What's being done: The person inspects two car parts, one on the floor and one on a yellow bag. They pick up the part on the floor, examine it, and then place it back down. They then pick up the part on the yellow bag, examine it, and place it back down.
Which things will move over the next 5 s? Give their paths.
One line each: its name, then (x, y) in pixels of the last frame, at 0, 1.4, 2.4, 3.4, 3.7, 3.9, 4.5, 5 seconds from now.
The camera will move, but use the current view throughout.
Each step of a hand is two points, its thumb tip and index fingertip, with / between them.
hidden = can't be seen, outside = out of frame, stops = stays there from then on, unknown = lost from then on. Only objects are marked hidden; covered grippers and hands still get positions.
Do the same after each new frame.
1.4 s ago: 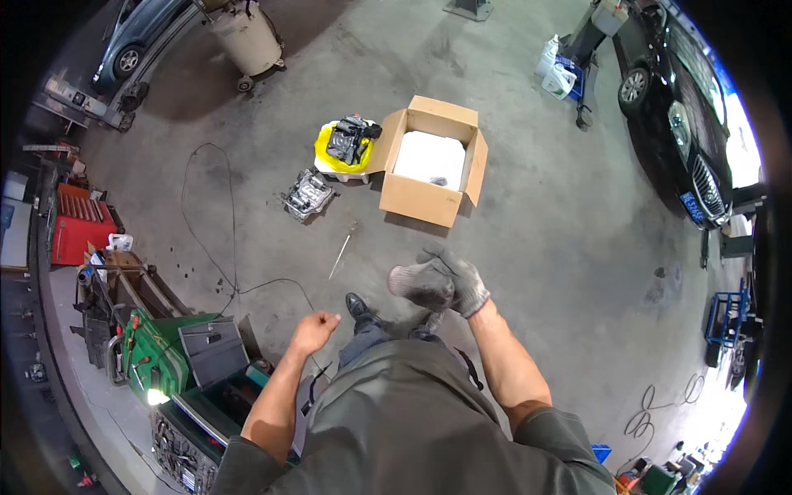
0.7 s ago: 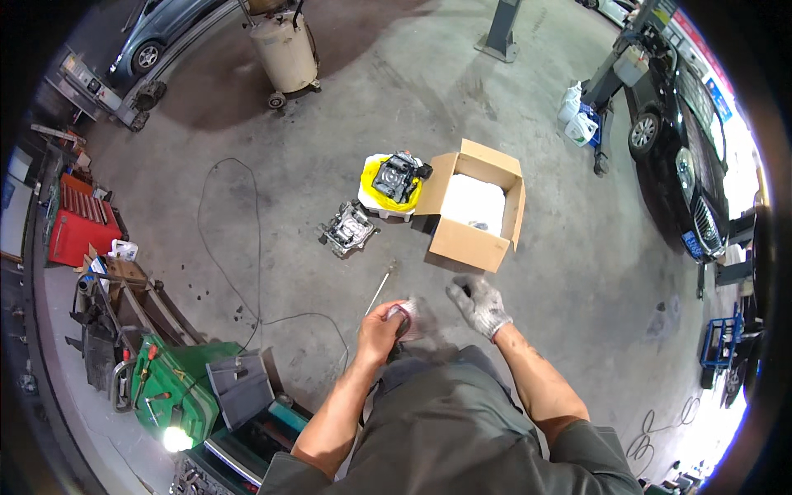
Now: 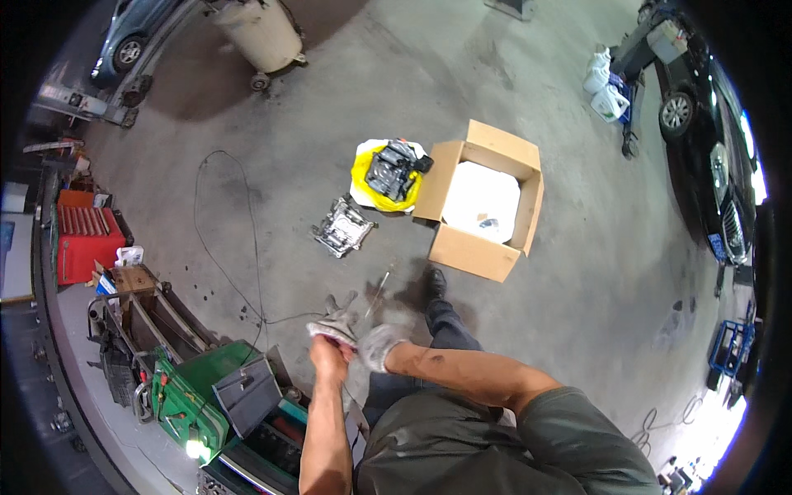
left hand: (316, 327)/(335, 332) (361, 276)/(363, 270) (314, 285)/(318, 289) (307, 252)/(308, 256) (309, 229)/(307, 232) (314, 225)/(311, 228) (317, 233)/(319, 223) (315, 221)/(313, 228)
right hand: (370, 352)/(373, 351) (345, 332)/(362, 336) (327, 329)/(329, 331) (346, 273)/(350, 279) (349, 270)/(355, 271) (348, 273)/(351, 269) (348, 277)/(331, 290) (342, 282)/(343, 284)

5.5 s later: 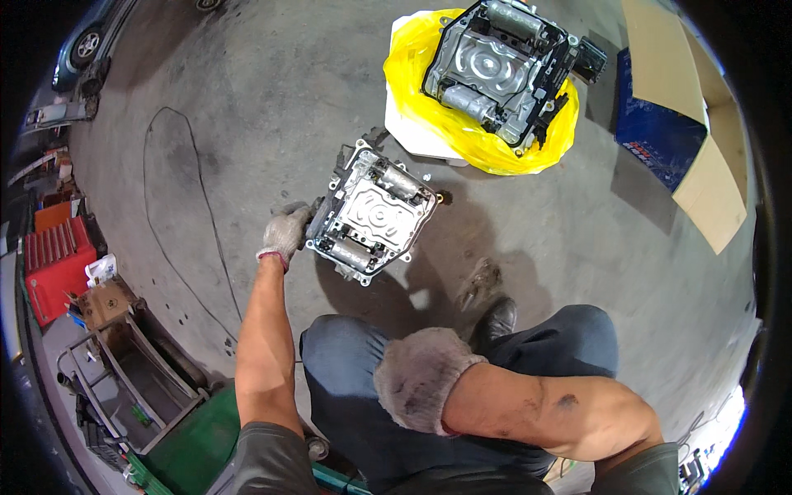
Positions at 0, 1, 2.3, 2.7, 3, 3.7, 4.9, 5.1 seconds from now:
left hand: (309, 208)/(308, 210) (304, 210)/(304, 213) (303, 206)/(305, 213) (298, 209)/(300, 212) (298, 218)/(298, 211) (298, 213)/(299, 212) (296, 222)/(299, 216) (299, 213)/(306, 216)
right hand: (402, 395)/(410, 392) (392, 387)/(394, 381) (397, 385)/(404, 378) (398, 385)/(405, 380) (395, 387)/(405, 378) (391, 388)/(406, 372) (382, 373)/(385, 371) (361, 362)/(364, 358)

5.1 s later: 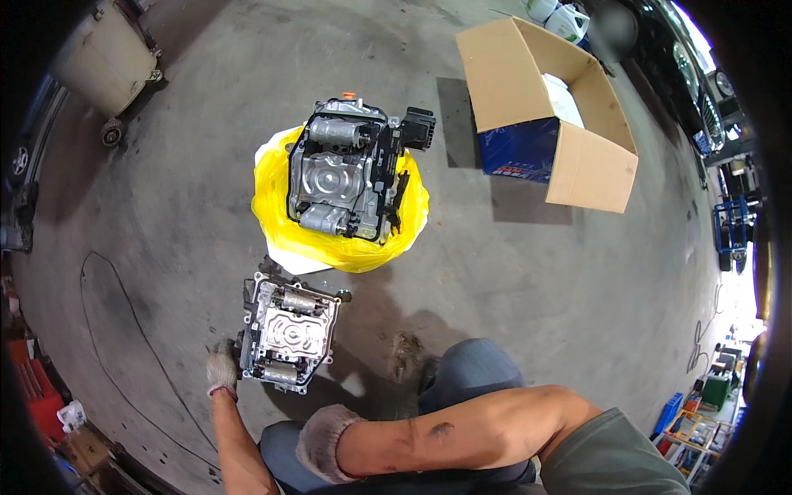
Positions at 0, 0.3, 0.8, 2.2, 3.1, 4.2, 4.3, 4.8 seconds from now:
right hand: (319, 456)/(321, 452) (293, 460)/(296, 455) (321, 456)/(324, 451) (329, 457)/(333, 450) stops

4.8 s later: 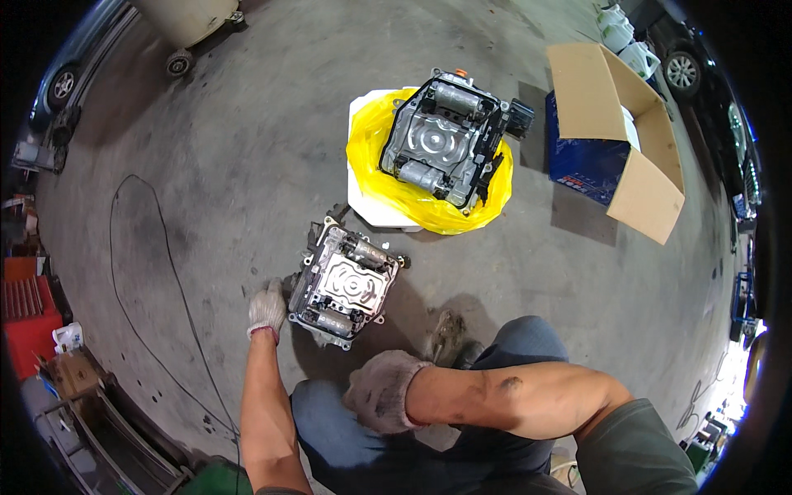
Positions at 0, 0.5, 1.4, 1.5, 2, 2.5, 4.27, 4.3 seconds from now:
right hand: (372, 413)/(376, 406) (380, 410)/(379, 405) (391, 427)/(392, 422) (392, 427)/(392, 424) (385, 431)/(384, 429) (366, 437)/(365, 433) (330, 378)/(331, 364) (322, 367)/(324, 351)

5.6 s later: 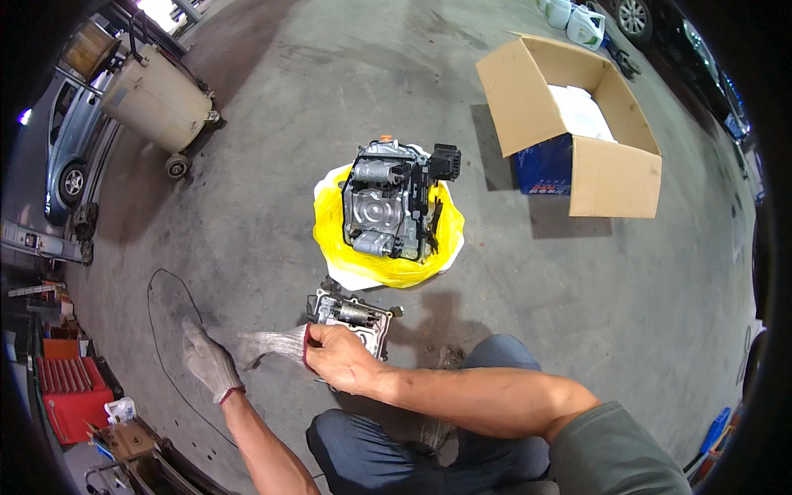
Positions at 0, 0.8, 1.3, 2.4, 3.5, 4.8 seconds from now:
left hand: (191, 318)/(194, 322) (286, 386)/(320, 346) (311, 335)/(314, 327) (362, 276)/(350, 262) (351, 196)/(358, 202) (364, 215)/(355, 213)
right hand: (296, 347)/(296, 348) (332, 294)/(342, 296) (550, 238)/(549, 235) (432, 310)/(421, 283) (424, 224)/(453, 205) (404, 210)/(424, 185)

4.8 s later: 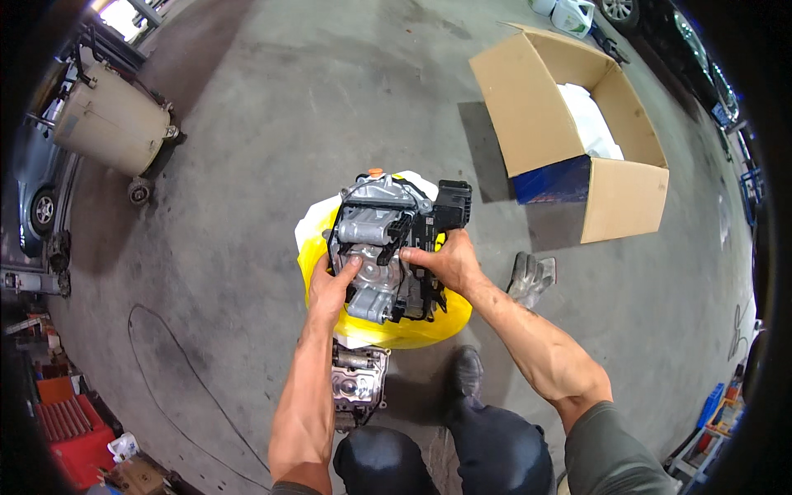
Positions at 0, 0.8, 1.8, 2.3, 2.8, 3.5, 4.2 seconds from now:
gray valve body with black gasket and orange cap: (385, 250) (578, 472) (518, 420) (533, 463) (427, 326) (420, 271) (419, 266)
left hand: (358, 258)/(344, 249) (523, 485)/(488, 447) (493, 437)/(475, 429) (505, 477)/(477, 470) (391, 348)/(364, 352) (379, 308)/(381, 314) (390, 302)/(381, 316)
right hand: (405, 256)/(425, 218) (597, 493)/(630, 430) (533, 419)/(540, 389) (558, 453)/(563, 421) (467, 291)/(477, 285) (438, 251)/(444, 249) (448, 267)/(454, 259)

